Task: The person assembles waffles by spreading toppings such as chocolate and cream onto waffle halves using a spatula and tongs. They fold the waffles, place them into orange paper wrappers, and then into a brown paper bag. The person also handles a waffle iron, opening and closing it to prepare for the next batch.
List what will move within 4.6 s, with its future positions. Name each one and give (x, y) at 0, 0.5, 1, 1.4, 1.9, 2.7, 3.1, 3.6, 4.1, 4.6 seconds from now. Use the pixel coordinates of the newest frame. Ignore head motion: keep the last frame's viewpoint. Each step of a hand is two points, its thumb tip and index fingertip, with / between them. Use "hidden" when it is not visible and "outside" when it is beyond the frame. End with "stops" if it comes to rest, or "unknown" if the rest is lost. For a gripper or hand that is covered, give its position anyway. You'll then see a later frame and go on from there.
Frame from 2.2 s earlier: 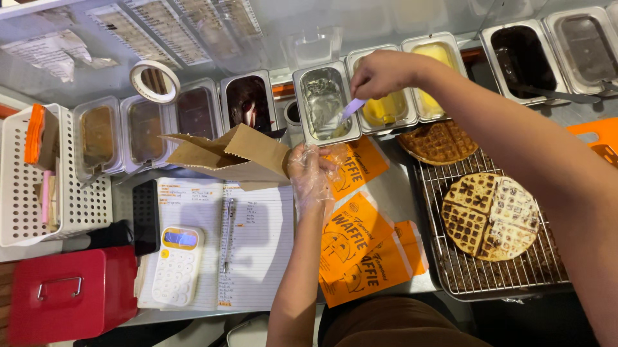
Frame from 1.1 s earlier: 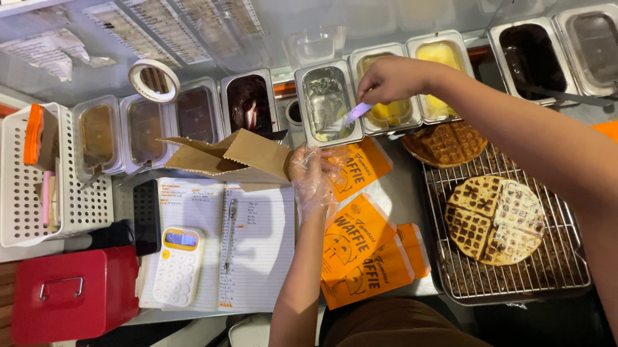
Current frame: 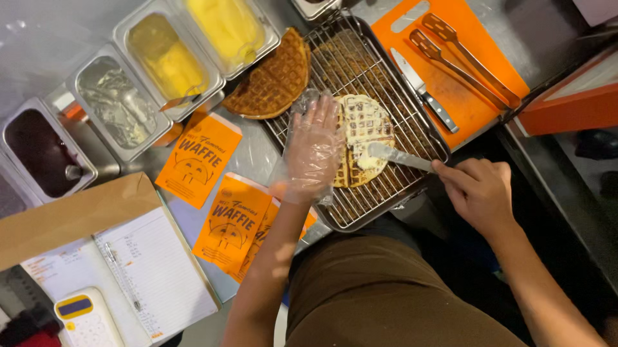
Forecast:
metal cream spatula: (404, 158) (388, 180) (391, 183) (391, 161) (400, 178) (395, 154) (414, 139) (424, 166) (438, 148) (131, 157)
left hand: (342, 131)/(334, 98) (343, 131)/(339, 96) (343, 130)/(340, 98) (342, 132)/(337, 98) (340, 133)/(337, 100) (341, 134)/(340, 100) (343, 132)/(343, 100) (343, 132)/(344, 102) (333, 135)/(333, 107) (297, 201)/(282, 171)
right hand: (442, 177)/(435, 165) (425, 205)/(414, 189) (430, 211)/(421, 196) (428, 191)/(420, 173) (442, 207)/(428, 184) (428, 187)/(423, 164) (445, 173)/(437, 154) (461, 194)/(449, 175) (478, 174)/(470, 160) (207, 147)/(201, 136)

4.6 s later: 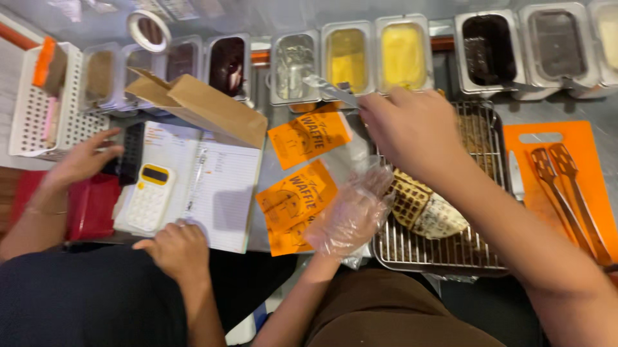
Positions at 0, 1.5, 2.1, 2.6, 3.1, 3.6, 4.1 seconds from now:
round waffle: (425, 204) (436, 193) (464, 177) (428, 181) (408, 196) (397, 200) (338, 202)
metal cream spatula: (336, 93) (296, 90) stops
metal tongs: (572, 204) (543, 176) (529, 209) (482, 231) (475, 234) (495, 227) (560, 198)
left hand: (385, 203)/(389, 175) (437, 183)/(430, 158) (509, 124)/(518, 133) (448, 205)/(453, 189) (436, 239)/(428, 198) (420, 220)/(397, 193) (337, 217)/(326, 208)
right hand: (368, 120)/(371, 110) (578, 215)/(585, 196) (591, 246)/(590, 235) (517, 270)/(499, 260) (503, 272)/(493, 266) (504, 266)/(509, 252) (546, 226)/(598, 211)

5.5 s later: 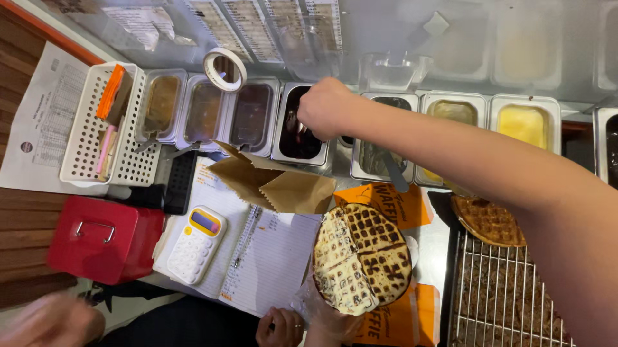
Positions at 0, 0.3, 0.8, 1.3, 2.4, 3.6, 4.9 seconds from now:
round waffle: (361, 258) (362, 258) (366, 254) (368, 213) outside outside outside
metal jam spatula: (302, 128) (315, 137) (325, 124) (371, 113) outside outside outside
left hand: (177, 286)/(152, 257) (200, 283)/(177, 230) (200, 274)/(178, 219) (195, 210)/(201, 191) (581, 310)/(557, 295) outside outside
right hand: (326, 126)/(325, 122) (327, 125)/(328, 124) (348, 112)/(346, 120) (400, 108)/(394, 114) outside outside outside

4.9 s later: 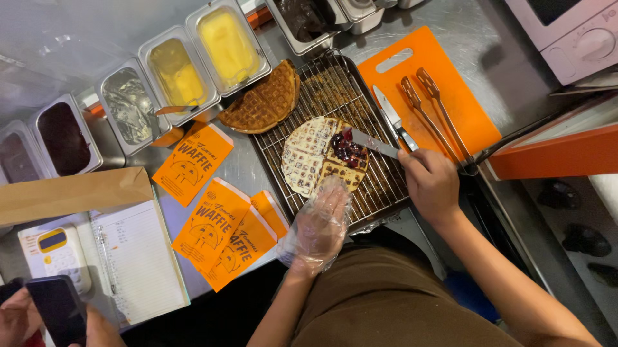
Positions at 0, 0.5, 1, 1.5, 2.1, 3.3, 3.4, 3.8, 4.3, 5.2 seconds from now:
metal jam spatula: (374, 145) (371, 149) (370, 145) (370, 143) (360, 157) (357, 188) (357, 190) (373, 197) (387, 173) (376, 186)
left hand: (340, 217)/(344, 194) (340, 214)/(346, 195) (340, 210)/(344, 194) (339, 212)/(344, 195) (340, 214)/(344, 196) (324, 204)/(316, 201) (324, 205)/(315, 202) (324, 205)/(316, 202) (327, 204)/(322, 201) (315, 208)/(315, 208)
right hand: (405, 163)/(399, 154) (402, 169)/(400, 161) (395, 158)/(393, 152) (398, 159)/(394, 150) (390, 170)/(389, 165) (389, 200)/(385, 191) (390, 202)/(384, 193) (411, 216)/(399, 201) (421, 193)/(413, 181) (410, 208)/(405, 195)

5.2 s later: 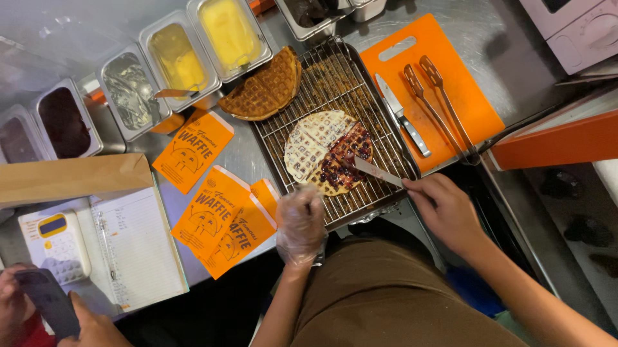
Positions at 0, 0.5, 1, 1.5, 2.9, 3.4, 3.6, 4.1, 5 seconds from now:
metal jam spatula: (378, 173) (351, 178) (338, 191) (386, 191) (351, 185) (350, 186) (366, 199) (368, 202) (397, 201)
left hand: (315, 194)/(316, 195) (305, 194)/(291, 190) (300, 198)/(297, 191) (307, 193)/(305, 195) (304, 195)/(303, 195) (301, 196)/(302, 191) (304, 196)/(302, 190) (301, 197)/(298, 190) (291, 108)/(288, 137)
right hand: (411, 194)/(407, 181) (383, 198)/(377, 187) (379, 209)/(363, 193) (429, 214)/(413, 196) (393, 206)/(378, 188) (389, 208)/(373, 189) (405, 218)/(394, 204) (403, 211)/(399, 209) (429, 217)/(421, 213)

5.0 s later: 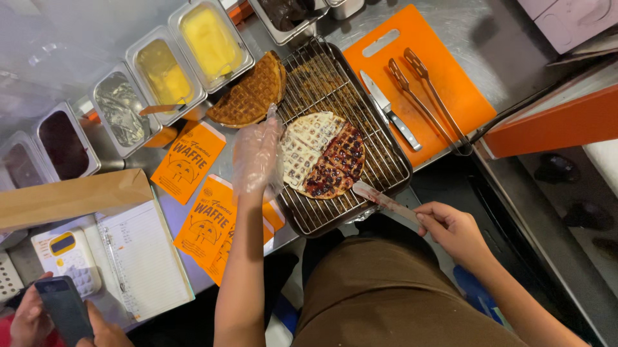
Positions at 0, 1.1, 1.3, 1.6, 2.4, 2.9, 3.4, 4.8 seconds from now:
round waffle: (321, 155) (351, 154) (353, 150) (328, 170) (316, 180) stops
metal jam spatula: (388, 203) (394, 149) (314, 122) (80, 123) (71, 152) (67, 165) stops
left hand: (274, 119)/(275, 147) (368, 189)/(374, 171) (361, 185)/(362, 177) (194, 231)/(185, 215) (57, 323)/(79, 284) (138, 241)/(224, 184) (256, 254)/(323, 225) (356, 220)/(353, 213)
right hand: (420, 218)/(412, 215) (429, 178)/(420, 172) (352, 152)/(340, 144) (120, 129)/(98, 119) (74, 163)/(56, 167) (221, 194)/(205, 174) (412, 178)/(408, 175) (372, 209)/(373, 203)

